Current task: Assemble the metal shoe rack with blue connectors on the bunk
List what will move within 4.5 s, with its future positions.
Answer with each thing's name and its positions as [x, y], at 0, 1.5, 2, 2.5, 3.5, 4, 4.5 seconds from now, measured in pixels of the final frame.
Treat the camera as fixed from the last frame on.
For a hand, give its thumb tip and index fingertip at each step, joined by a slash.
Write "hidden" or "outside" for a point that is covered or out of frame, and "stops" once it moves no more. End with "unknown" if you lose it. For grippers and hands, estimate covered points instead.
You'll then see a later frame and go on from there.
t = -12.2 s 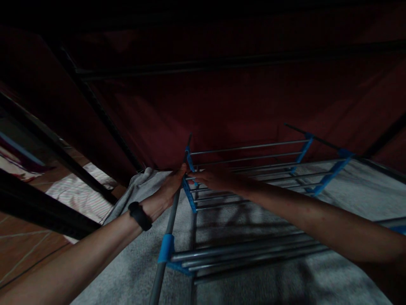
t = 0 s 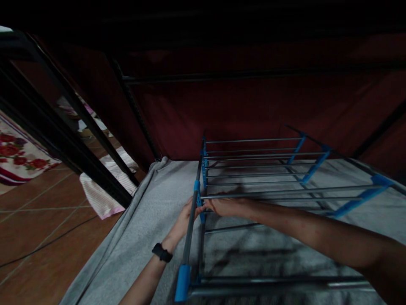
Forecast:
metal shoe rack with blue connectors: [270, 203] [275, 208] [265, 200] [271, 207] [286, 211] stops
left hand: [203, 207]/[205, 203] [206, 209]/[205, 203] [207, 202]/[199, 200] [205, 202]/[202, 191] [199, 184]/[203, 185] [199, 185]/[202, 186] unknown

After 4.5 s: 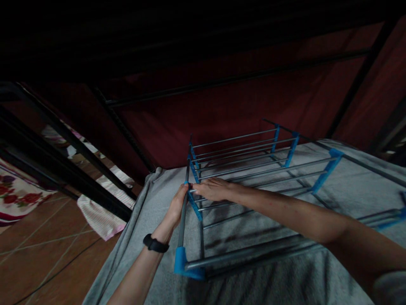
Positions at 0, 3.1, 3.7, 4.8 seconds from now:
metal shoe rack with blue connectors: [262, 193] [241, 178] stops

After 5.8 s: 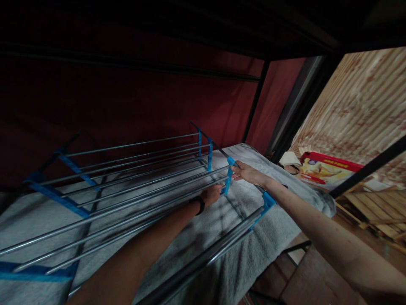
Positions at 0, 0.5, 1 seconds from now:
metal shoe rack with blue connectors: [149, 203] [150, 205] [153, 215]
left hand: [219, 190]/[224, 187] [215, 215]/[224, 215] unknown

